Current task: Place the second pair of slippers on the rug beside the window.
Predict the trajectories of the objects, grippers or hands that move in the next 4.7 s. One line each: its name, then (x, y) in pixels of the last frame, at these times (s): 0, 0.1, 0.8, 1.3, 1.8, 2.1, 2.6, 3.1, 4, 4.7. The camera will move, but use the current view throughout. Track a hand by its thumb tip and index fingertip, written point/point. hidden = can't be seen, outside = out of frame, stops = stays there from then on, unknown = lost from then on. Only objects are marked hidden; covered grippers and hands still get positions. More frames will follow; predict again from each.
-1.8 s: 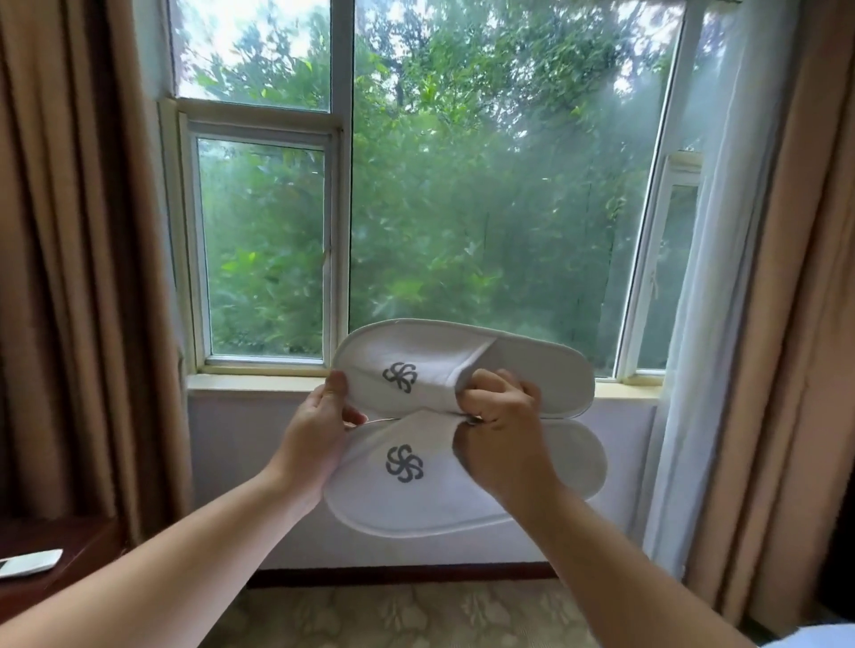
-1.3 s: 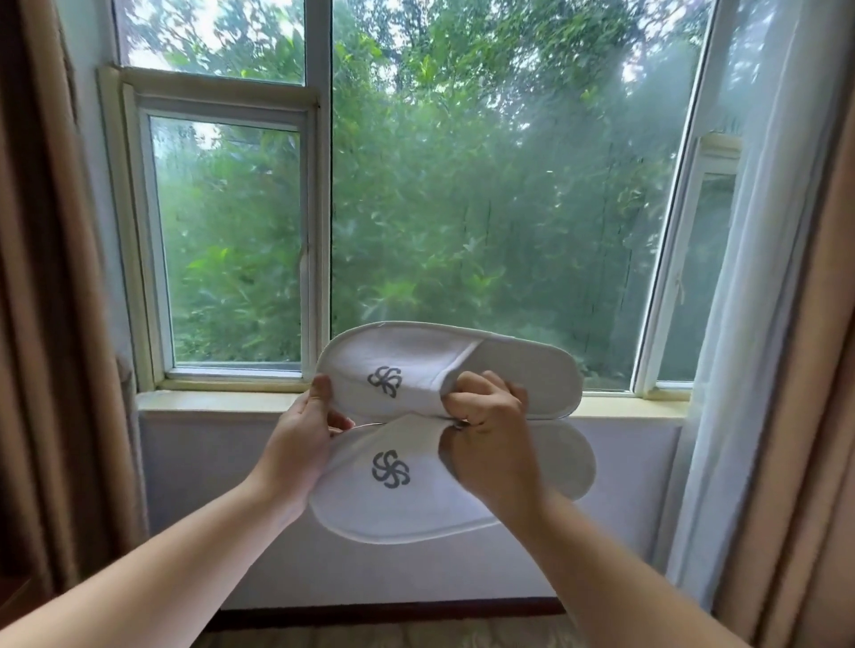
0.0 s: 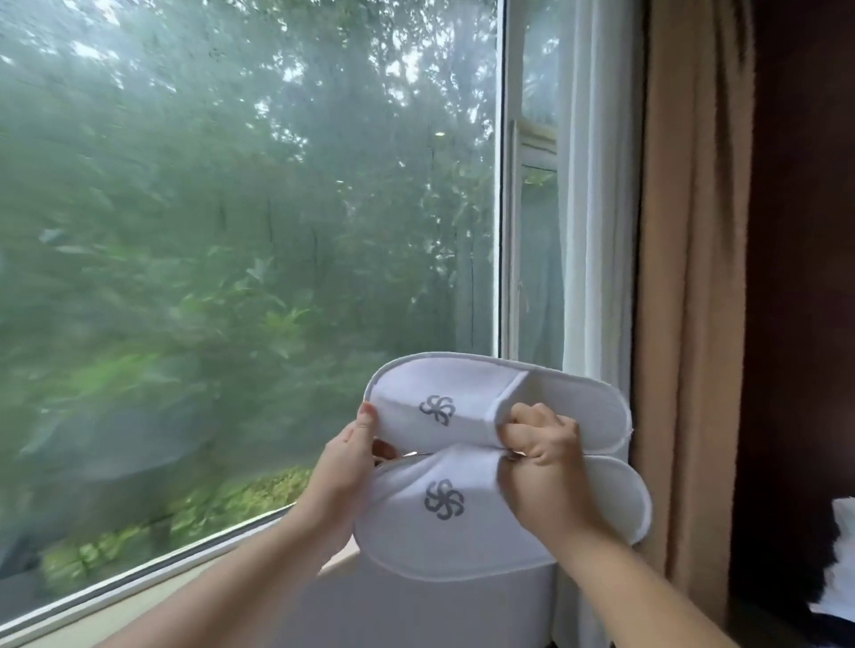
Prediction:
white slipper with gray flower logo: (494, 404) (532, 400) (685, 459) (728, 527) (737, 633) outside outside outside outside outside
white slipper with gray flower logo: (497, 512) (531, 501) (661, 521) (704, 581) outside outside outside outside outside outside
left hand: (365, 405)/(391, 448) (410, 394)/(433, 434) (604, 425)/(624, 445) (651, 488)/(663, 514) (669, 578)/(667, 595) outside outside outside outside outside
right hand: (508, 461)/(511, 471) (530, 454)/(539, 460) (697, 504)/(694, 494) (724, 556)/(724, 546) outside/(734, 646) outside outside outside outside outside

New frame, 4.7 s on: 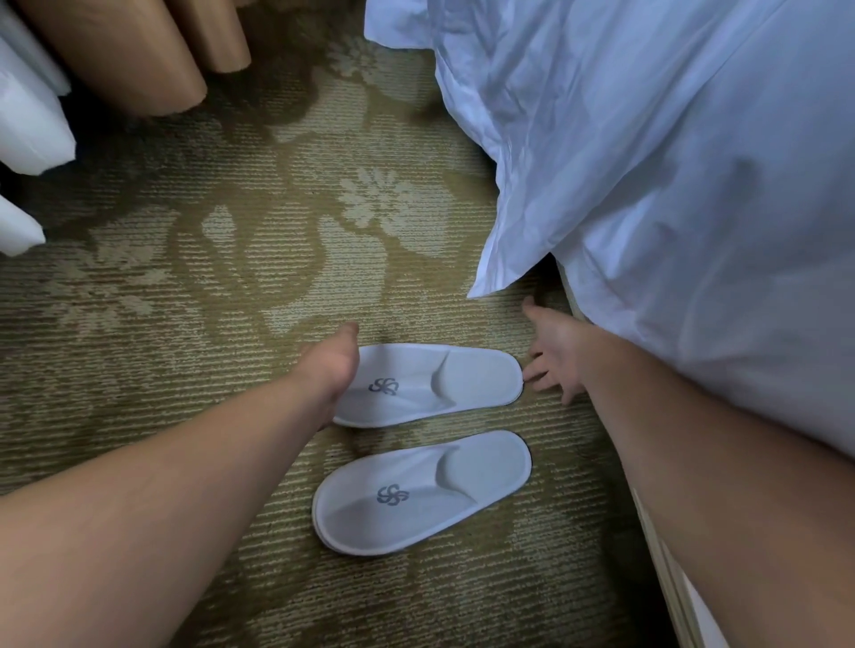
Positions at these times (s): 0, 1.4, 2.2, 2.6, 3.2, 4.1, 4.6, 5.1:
white slipper with gray flower logo: (425, 382) (436, 364) stops
white slipper with gray flower logo: (423, 490) (423, 490) (423, 490) (423, 490) (428, 492) (441, 456) (443, 447) (444, 443)
left hand: (348, 317)/(324, 340) (338, 294)/(334, 327) (323, 288)/(320, 332) (333, 317)/(317, 366) (352, 399)/(324, 447) (342, 346)/(323, 394) (347, 347)/(324, 389) (351, 347)/(330, 388)
right hand: (520, 300)/(532, 356) (522, 277)/(537, 333) (523, 278)/(544, 330) (529, 304)/(539, 362) (501, 372)/(530, 421) (521, 357)/(555, 401) (530, 344)/(560, 390) (537, 332)/(559, 383)

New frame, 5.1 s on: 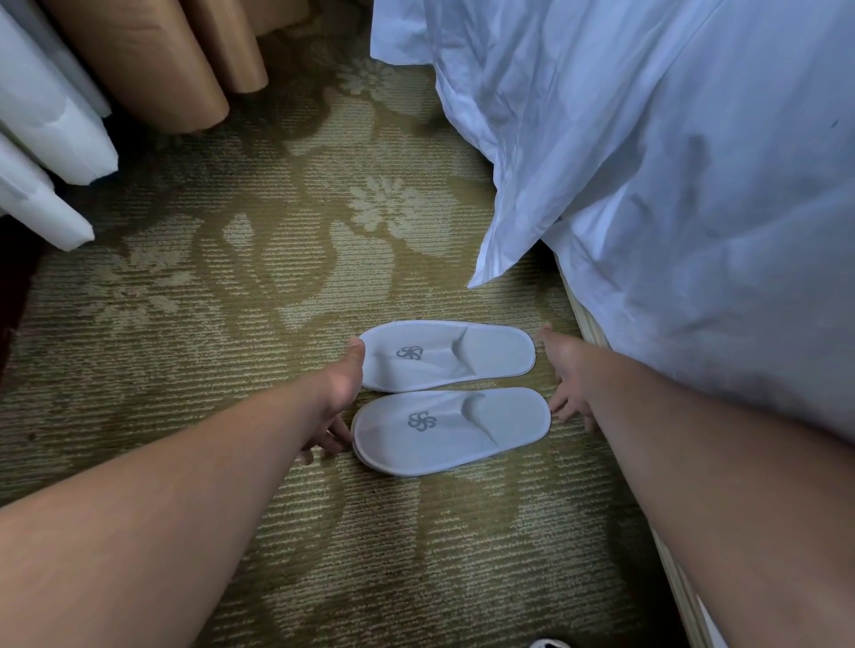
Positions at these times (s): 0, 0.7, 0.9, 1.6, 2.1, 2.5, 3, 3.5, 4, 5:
left hand: (359, 337)/(341, 380) (359, 339)/(340, 386) (359, 339)/(340, 385) (354, 330)/(342, 384) (354, 326)/(339, 378) (353, 323)/(342, 370) (353, 325)/(343, 372) (353, 326)/(339, 391) (356, 328)/(340, 383) (342, 287)/(335, 327)
right hand: (536, 322)/(560, 373) (535, 313)/(560, 360) (534, 314)/(560, 360) (528, 318)/(556, 360) (529, 319)/(557, 362) (529, 318)/(557, 361) (529, 317)/(556, 358) (529, 312)/(554, 354) (529, 316)/(553, 356) (514, 277)/(542, 314)

